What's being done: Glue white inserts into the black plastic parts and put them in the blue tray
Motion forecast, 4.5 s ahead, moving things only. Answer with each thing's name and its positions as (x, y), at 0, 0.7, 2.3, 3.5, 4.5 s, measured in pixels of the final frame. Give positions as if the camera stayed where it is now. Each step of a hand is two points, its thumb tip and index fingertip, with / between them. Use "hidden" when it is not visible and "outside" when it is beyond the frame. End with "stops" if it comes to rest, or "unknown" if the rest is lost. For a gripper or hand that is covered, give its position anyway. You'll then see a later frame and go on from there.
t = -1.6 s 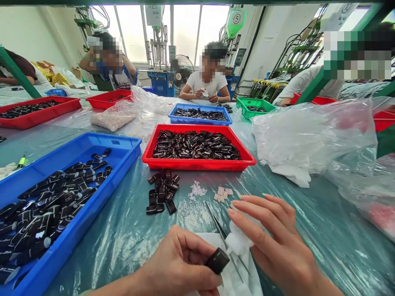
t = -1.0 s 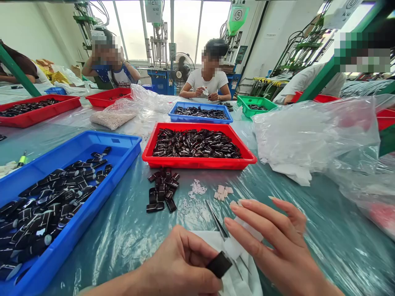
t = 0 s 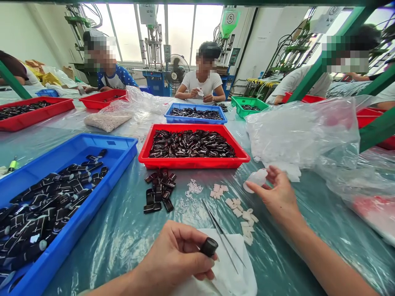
black plastic part: (209, 247) (212, 252) (208, 250) (202, 234) (208, 237)
small white insert: hidden (225, 203) (213, 241) hidden hidden
left hand: (217, 266)/(219, 257) (220, 270)/(220, 255) (215, 265)/(226, 263) (195, 212)/(215, 239) (215, 251)/(220, 251)

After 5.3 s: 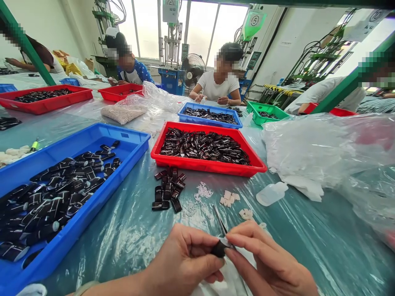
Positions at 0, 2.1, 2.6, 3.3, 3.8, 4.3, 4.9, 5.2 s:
black plastic part: (219, 249) (210, 235) (70, 189) hidden hidden hidden hidden hidden
black plastic part: hidden hidden hidden hidden (207, 239) (219, 251) (218, 255) (217, 249)
left hand: (230, 260)/(234, 265) (217, 252)/(219, 247) (78, 190)/(85, 181) (150, 208)/(157, 214) (203, 238)/(209, 242) (228, 230)/(217, 241) (227, 232)/(215, 253) (228, 239)/(218, 255)

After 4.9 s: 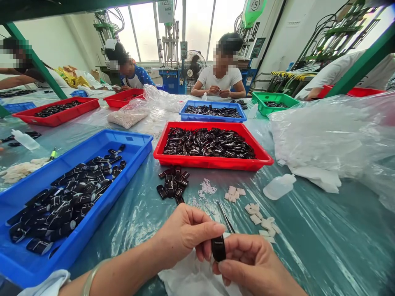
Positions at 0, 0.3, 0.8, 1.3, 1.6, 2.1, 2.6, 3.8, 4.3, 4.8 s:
translucent glue bottle: (278, 187) (278, 187) (278, 187) (278, 187) (278, 187) (276, 184) (257, 225) (255, 237) (255, 240) (256, 241)
black plastic part: (218, 247) (217, 242) (218, 240) (216, 231) (219, 234) (223, 242) (229, 253) (231, 262) stops
left hand: (227, 226)/(216, 246) (228, 233)/(219, 248) (223, 219)/(220, 253) (227, 230)/(221, 245) (231, 238)/(229, 245) (236, 261)/(233, 258) (236, 275)/(234, 278) (236, 279)/(240, 284) (235, 282)/(239, 286) (235, 283)/(239, 286)
right hand: (218, 268)/(211, 257) (216, 267)/(212, 260) (214, 259)/(211, 263) (230, 237)/(227, 228) (277, 186)/(317, 166) (263, 186)/(266, 178) (270, 218)/(245, 206) (268, 226)/(244, 222) (269, 228)/(245, 226) (268, 228)/(246, 228)

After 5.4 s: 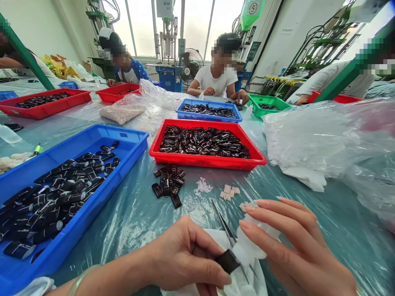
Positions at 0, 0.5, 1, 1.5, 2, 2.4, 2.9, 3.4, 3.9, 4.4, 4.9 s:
translucent glue bottle: (254, 241) (253, 240) (252, 240) (251, 237) (251, 240) (252, 240) (252, 239) (255, 233) (274, 183) (270, 184) (268, 187)
black plastic part: (227, 262) (227, 262) (227, 263) (229, 265) (228, 265) (228, 264) (227, 261) (227, 265) (227, 273) (223, 250) (217, 236)
left hand: (232, 281)/(235, 282) (233, 282)/(237, 283) (233, 283)/(236, 287) (235, 286)/(237, 290) (235, 284)/(238, 288) (234, 285)/(237, 286) (232, 281)/(235, 282) (234, 287)/(238, 279) outside/(245, 269) (233, 271)/(235, 274) (225, 257)/(229, 253)
right hand: (262, 228)/(241, 228) (265, 234)/(241, 229) (264, 243)/(239, 229) (263, 227)/(240, 224) (262, 224)/(243, 224) (261, 227)/(243, 229) (264, 232)/(241, 230) (267, 221)/(244, 218) (259, 186)/(262, 179) (256, 186)/(261, 181) (257, 185)/(270, 173)

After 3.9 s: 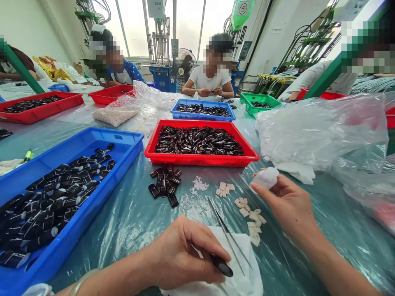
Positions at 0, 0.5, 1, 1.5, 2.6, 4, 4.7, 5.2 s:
translucent glue bottle: (265, 178) (262, 179) (260, 182) stops
black plastic part: (222, 266) (218, 245) (213, 232) (212, 229) (215, 233) (213, 239) (206, 217) (212, 230)
small white insert: hidden hidden hidden hidden (228, 207) (215, 233) hidden hidden
left hand: (229, 288)/(239, 261) (227, 264)/(230, 267) (220, 251)/(224, 247) (223, 237)/(222, 244) (223, 242)/(224, 250) (217, 248)/(218, 260) (214, 224)/(214, 234) (217, 243)/(221, 246)
right hand: (252, 182)/(255, 175) (249, 182)/(254, 176) (250, 181)/(262, 169) (241, 199)/(236, 199) (233, 206)/(227, 207) (222, 238)/(206, 238) (211, 211)/(207, 220) (220, 211)/(219, 222)

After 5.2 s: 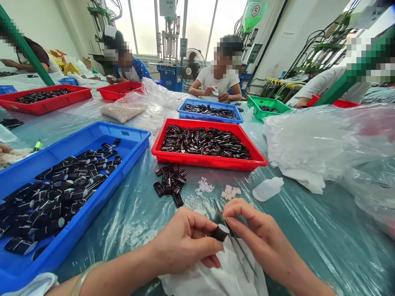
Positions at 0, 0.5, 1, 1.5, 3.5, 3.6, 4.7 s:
black plastic part: (220, 234) (220, 242) (220, 249) (220, 250) (147, 156) (133, 151) hidden
left hand: (225, 248)/(228, 250) (223, 256)/(228, 266) (220, 262)/(237, 274) (221, 262)/(235, 271) (153, 153)/(154, 158) (138, 149)/(140, 152) (170, 199)/(188, 200)
right hand: (228, 215)/(226, 226) (232, 232)/(233, 243) (232, 246)/(223, 244) (231, 250)/(225, 251) unknown

